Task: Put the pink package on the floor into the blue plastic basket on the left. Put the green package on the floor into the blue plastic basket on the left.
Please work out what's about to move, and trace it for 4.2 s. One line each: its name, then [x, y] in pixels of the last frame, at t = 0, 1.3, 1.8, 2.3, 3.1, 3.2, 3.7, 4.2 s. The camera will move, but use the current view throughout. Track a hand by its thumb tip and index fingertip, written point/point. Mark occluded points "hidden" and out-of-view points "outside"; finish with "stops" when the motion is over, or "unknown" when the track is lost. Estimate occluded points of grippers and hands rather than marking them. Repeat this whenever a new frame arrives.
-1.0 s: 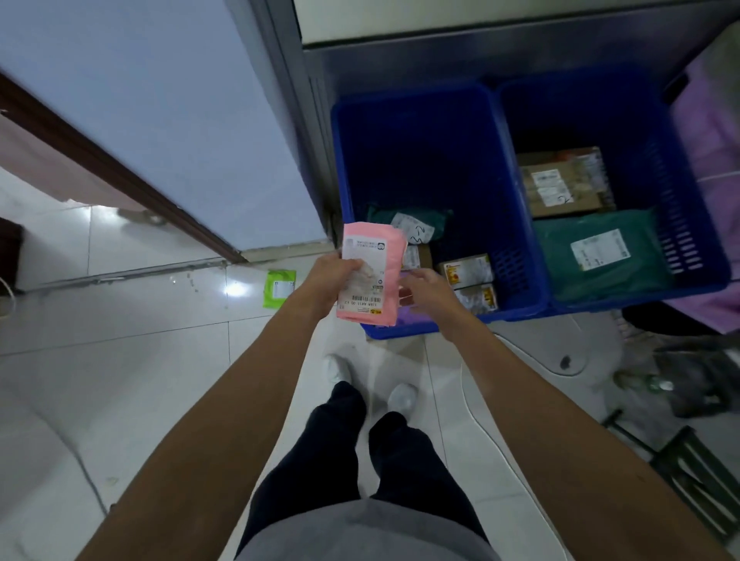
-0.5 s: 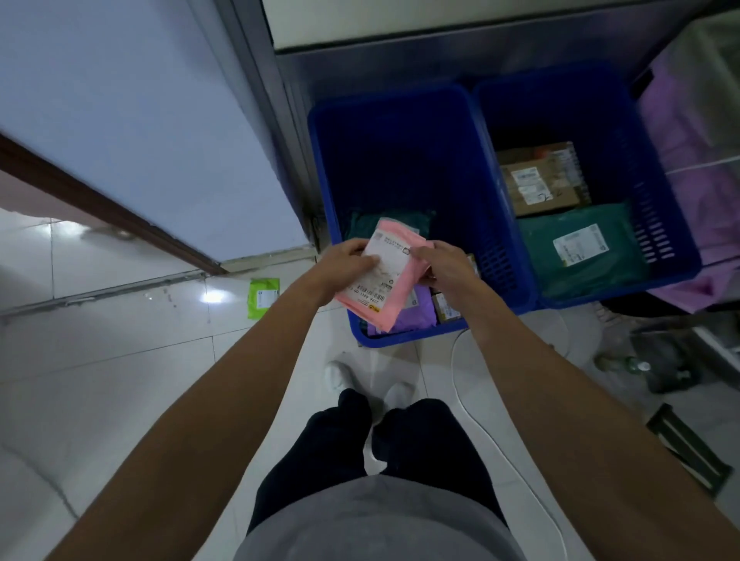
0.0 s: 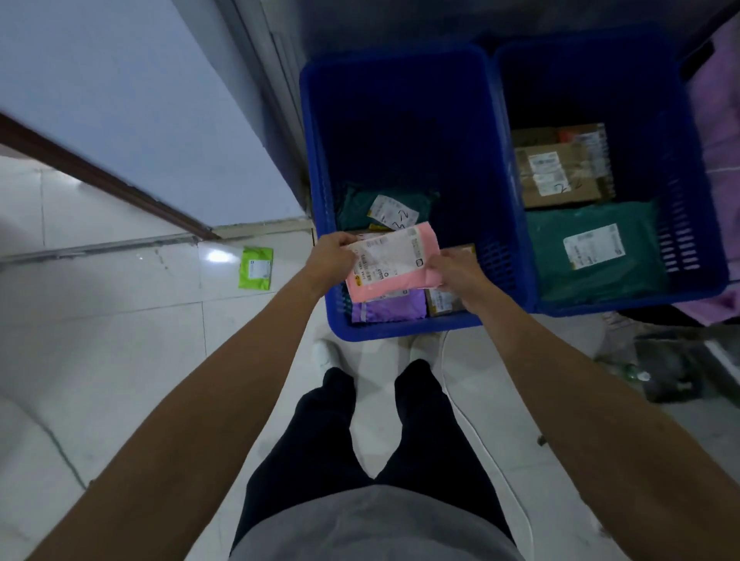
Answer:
pink package: [392, 263] [388, 298] stops
left hand: [349, 256]/[361, 248] [374, 299]/[364, 289] [400, 302]/[378, 287] [320, 300]/[307, 298] [154, 288]/[165, 302] [167, 289]/[178, 301] [227, 279]/[230, 282] [254, 277]/[247, 278]
right hand: [428, 262]/[426, 261] [408, 301]/[415, 302] [419, 308]/[429, 305] [340, 322]/[351, 335] [208, 306]/[206, 312] [210, 307]/[209, 313] [259, 287]/[263, 291] [261, 271]/[265, 277]

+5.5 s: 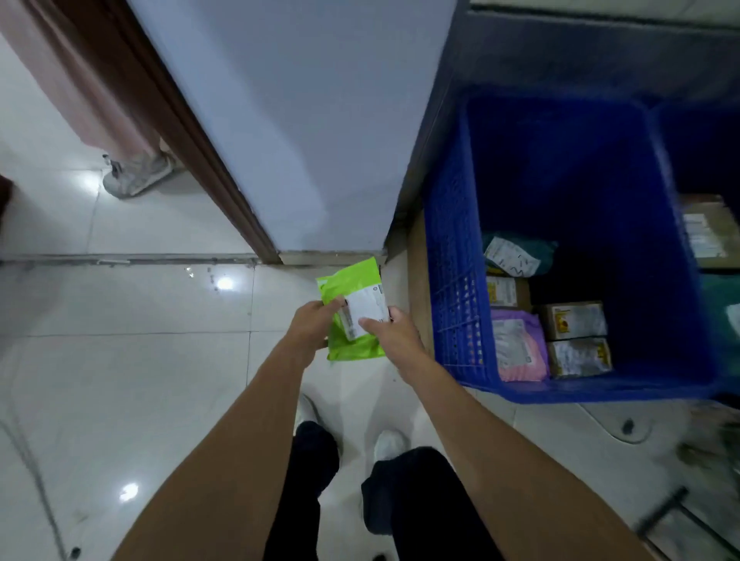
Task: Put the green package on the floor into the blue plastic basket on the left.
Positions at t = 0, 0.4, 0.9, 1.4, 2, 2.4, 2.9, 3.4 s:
bright green package: [355, 310] [460, 329] [555, 328] [598, 304] outside outside [652, 269] [605, 332]
left hand: [343, 300]/[343, 311] [448, 323]/[442, 322] [551, 333]/[529, 318] [598, 303]/[576, 287] outside outside/[728, 238] [630, 264]/[617, 268] [590, 334]/[579, 341]
right hand: [359, 323]/[366, 318] [493, 363]/[483, 337] [613, 382]/[601, 340] [684, 343]/[669, 323] outside outside [700, 284]/[679, 276] [629, 340]/[614, 329]

